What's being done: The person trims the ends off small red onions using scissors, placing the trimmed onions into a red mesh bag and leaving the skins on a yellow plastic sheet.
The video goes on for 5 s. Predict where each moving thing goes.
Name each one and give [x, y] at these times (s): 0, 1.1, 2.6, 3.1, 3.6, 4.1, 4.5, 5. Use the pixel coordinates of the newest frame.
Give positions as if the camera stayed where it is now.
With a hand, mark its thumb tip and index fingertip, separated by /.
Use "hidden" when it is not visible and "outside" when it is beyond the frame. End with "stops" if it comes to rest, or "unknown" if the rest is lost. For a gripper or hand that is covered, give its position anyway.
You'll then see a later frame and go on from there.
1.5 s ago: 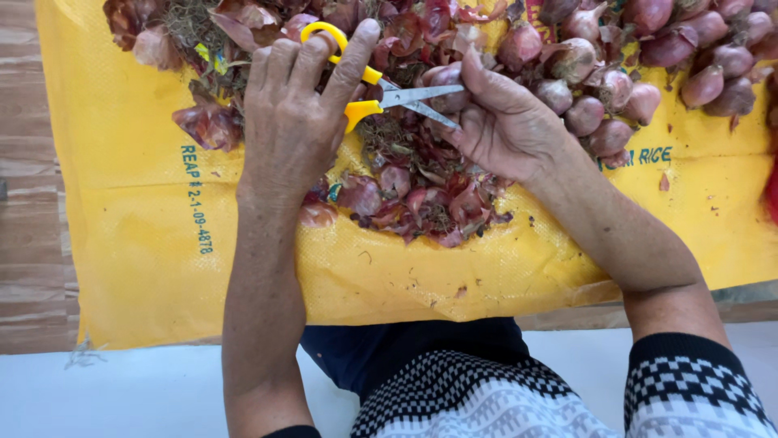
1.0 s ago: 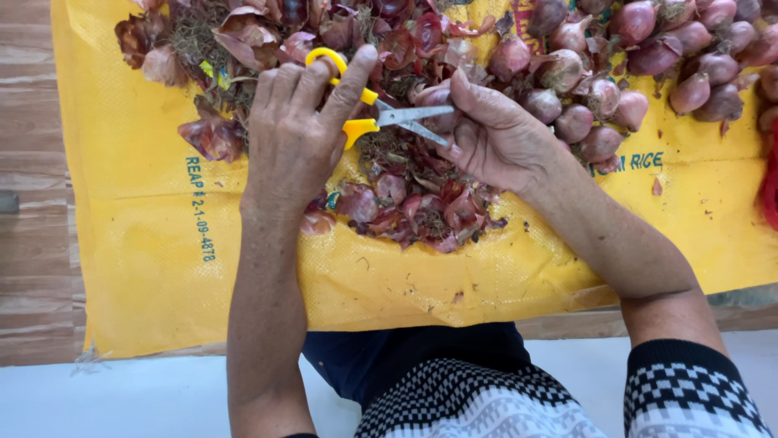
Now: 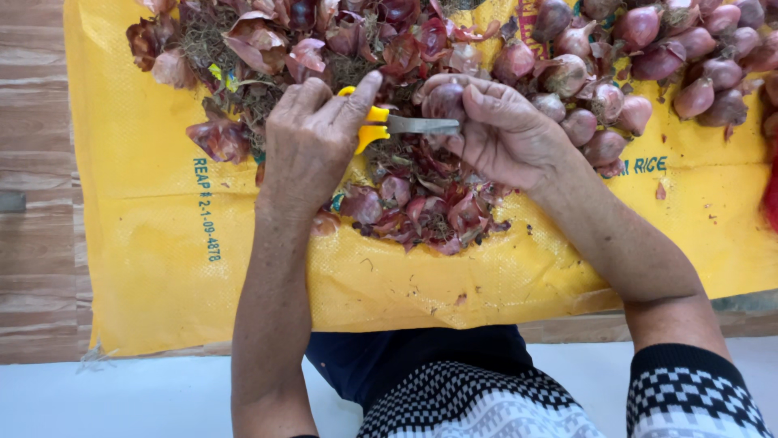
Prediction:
yellow-handled scissors: [390, 124] [379, 108] [374, 104] [379, 108] [394, 115] [394, 123] [390, 108] [346, 91]
small dark purple onion: [444, 103] [456, 87] [452, 94] [461, 69] [444, 92] [455, 81] [445, 98] [455, 100]
left hand: [370, 106]/[375, 76] [337, 116]/[354, 45] [353, 92]/[351, 55] [373, 114]/[348, 39] [366, 112]/[363, 48] [375, 109]/[370, 56] [386, 104]/[347, 37] [354, 97]/[338, 50]
right hand: [467, 98]/[429, 86] [466, 106]/[448, 54] [441, 123]/[444, 76] [485, 63]/[455, 28] [465, 87]/[446, 64] [475, 76]/[455, 55] [466, 89]/[444, 84] [472, 100]/[466, 82]

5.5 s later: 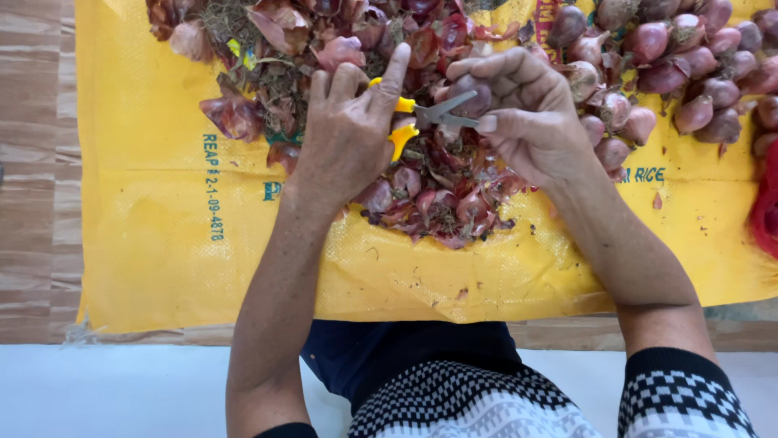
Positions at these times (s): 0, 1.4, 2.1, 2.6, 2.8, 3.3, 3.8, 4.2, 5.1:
yellow-handled scissors: [422, 116] [408, 104] [398, 99] [388, 98] [401, 113] [386, 107] [349, 101] [349, 92] [383, 108]
small dark purple onion: [469, 97] [495, 101] [470, 85] [464, 106] [457, 122] [466, 108] [643, 109] hidden hidden
left hand: [410, 122]/[403, 48] [376, 83]/[390, 46] [381, 115]/[385, 34] [428, 123]/[415, 73] [448, 136]/[437, 100] [432, 119]/[426, 118] [405, 98]/[396, 94] [405, 93]/[395, 90] [412, 113]/[400, 58]
right hand: [480, 129]/[480, 73] [492, 140]/[500, 78] [489, 112]/[463, 52] [462, 149]/[467, 82] [447, 159]/[453, 95] [463, 132]/[458, 83] [641, 115]/[644, 87] outside outside

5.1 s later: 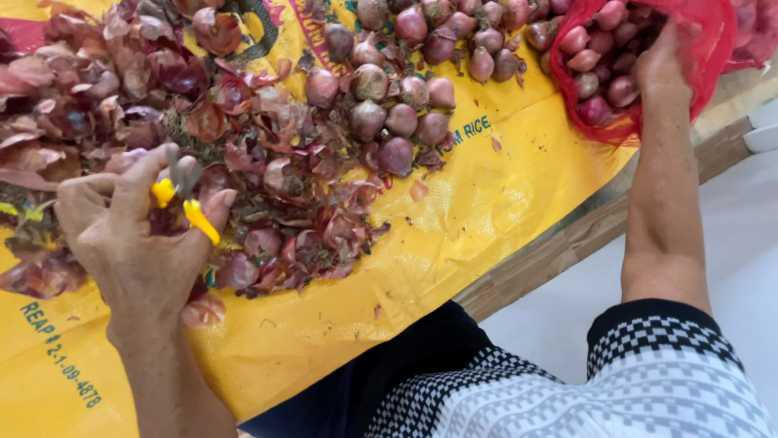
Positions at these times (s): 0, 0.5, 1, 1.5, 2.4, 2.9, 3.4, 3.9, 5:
yellow-handled scissors: [182, 197] [351, 219] [340, 249] [137, 105] [170, 149] [225, 159] [223, 173] [168, 173] [205, 187]
small pinkish-red onion: hidden hidden hidden hidden [241, 106] [248, 135] [239, 134] [245, 140] [240, 145]
left hand: [219, 186]/[167, 149] [320, 212]/[309, 179] [323, 255]/[302, 216] [215, 128]/[139, 83] [220, 154]/[135, 115] [245, 158]/[194, 121] [198, 175]/[190, 138] [235, 167]/[176, 137] [223, 163]/[178, 135]
right hand: [644, 48]/[653, 26] [348, 230]/[323, 172] [337, 254]/[321, 233] [366, 115]/[368, 73] [266, 104]/[219, 86] [252, 138]/[244, 117] [261, 148]/[240, 109] [256, 180]/[240, 112] [252, 184]/[251, 121]

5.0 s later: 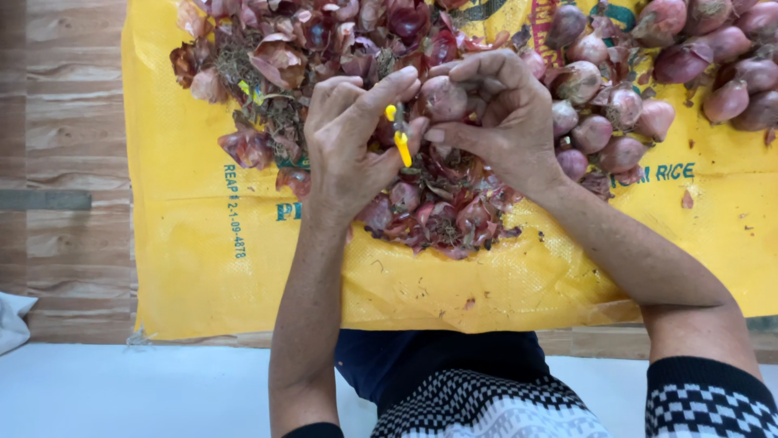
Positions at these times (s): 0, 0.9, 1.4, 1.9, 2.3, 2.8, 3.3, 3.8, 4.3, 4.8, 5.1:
yellow-handled scissors: [399, 127] [364, 109] [414, 118] [405, 91] [369, 93] [387, 106] [352, 81] [397, 112] [406, 105] [359, 90] [399, 99]
small pinkish-red onion: [442, 100] [434, 100] [441, 100] [445, 105] [454, 92] [443, 100] [458, 81] [445, 85] [444, 97] [490, 67] [508, 63]
left hand: [419, 110]/[404, 73] [404, 101]/[350, 53] [404, 113]/[395, 56] [381, 82]/[360, 41] [395, 97]/[341, 38] [412, 122]/[381, 49] [384, 90]/[337, 36] [439, 122]/[401, 66] [419, 118]/[406, 82] [382, 109]/[363, 73] [384, 126]/[364, 45]
right hand: [432, 138]/[461, 80] [456, 102]/[449, 67] [451, 123]/[448, 78] [448, 122]/[462, 74] [470, 108]/[452, 58] [441, 131]/[464, 75] [477, 102]/[453, 51] [467, 93]/[441, 72] [446, 117]/[446, 73] [494, 91]/[497, 38] [533, 76]/[504, 30]

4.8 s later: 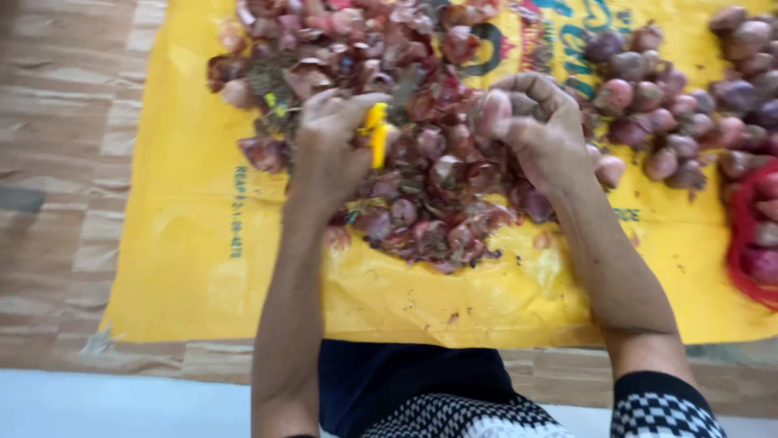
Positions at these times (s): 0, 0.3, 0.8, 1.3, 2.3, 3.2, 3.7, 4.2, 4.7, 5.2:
yellow-handled scissors: [384, 117] [414, 130] [430, 142] [444, 144] [427, 141] [425, 139] [421, 140] [409, 127] [424, 134] [438, 137]
small pinkish-red onion: [494, 113] [511, 110] [477, 129] [475, 127] [466, 126] [464, 127] [479, 125] [493, 113] [473, 121] [467, 125]
left hand: [400, 136]/[391, 103] [395, 152]/[393, 82] [414, 145]/[408, 90] [443, 158]/[427, 114] [419, 151]/[407, 106] [408, 152]/[398, 86] [387, 140]/[406, 108] [394, 140]/[380, 72] [400, 144]/[392, 79] [422, 147]/[412, 97]
right hand: [496, 132]/[500, 92] [531, 122]/[509, 86] [484, 159]/[491, 107] [470, 155]/[500, 113] [460, 155]/[488, 118] [460, 159]/[485, 118] [464, 157]/[482, 111] [508, 132]/[499, 86] [483, 148]/[485, 100] [457, 154]/[500, 120]

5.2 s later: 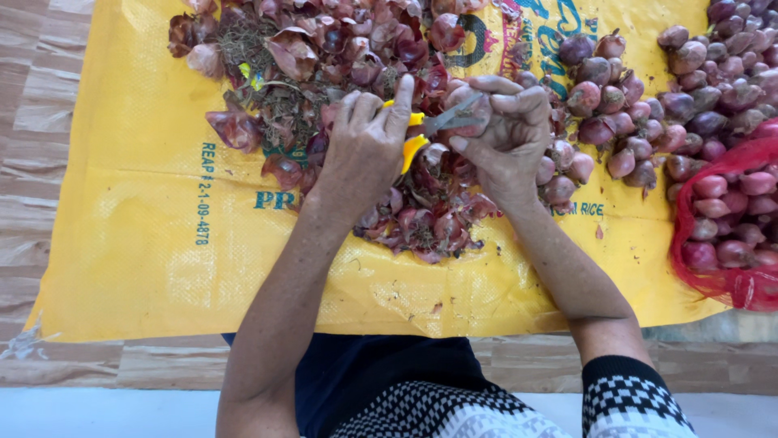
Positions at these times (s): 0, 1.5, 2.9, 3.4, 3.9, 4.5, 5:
yellow-handled scissors: [429, 125] [399, 113] [409, 119] [412, 122] [413, 120] [412, 126] [402, 113]
small pinkish-red onion: [467, 112] [445, 136] [469, 108] [465, 108] [465, 106] [470, 95] [461, 110]
left hand: [411, 135]/[406, 80] [382, 124]/[382, 83] [395, 115]/[391, 62] [378, 106]/[389, 81] [395, 134]/[391, 63] [382, 106]/[397, 73] [377, 107]/[381, 65]
right hand: [453, 142]/[501, 108] [438, 157]/[471, 120] [495, 89]/[454, 92] [493, 89]/[444, 89] [487, 117]/[466, 74] [493, 104]/[476, 65] [473, 126]/[471, 87]

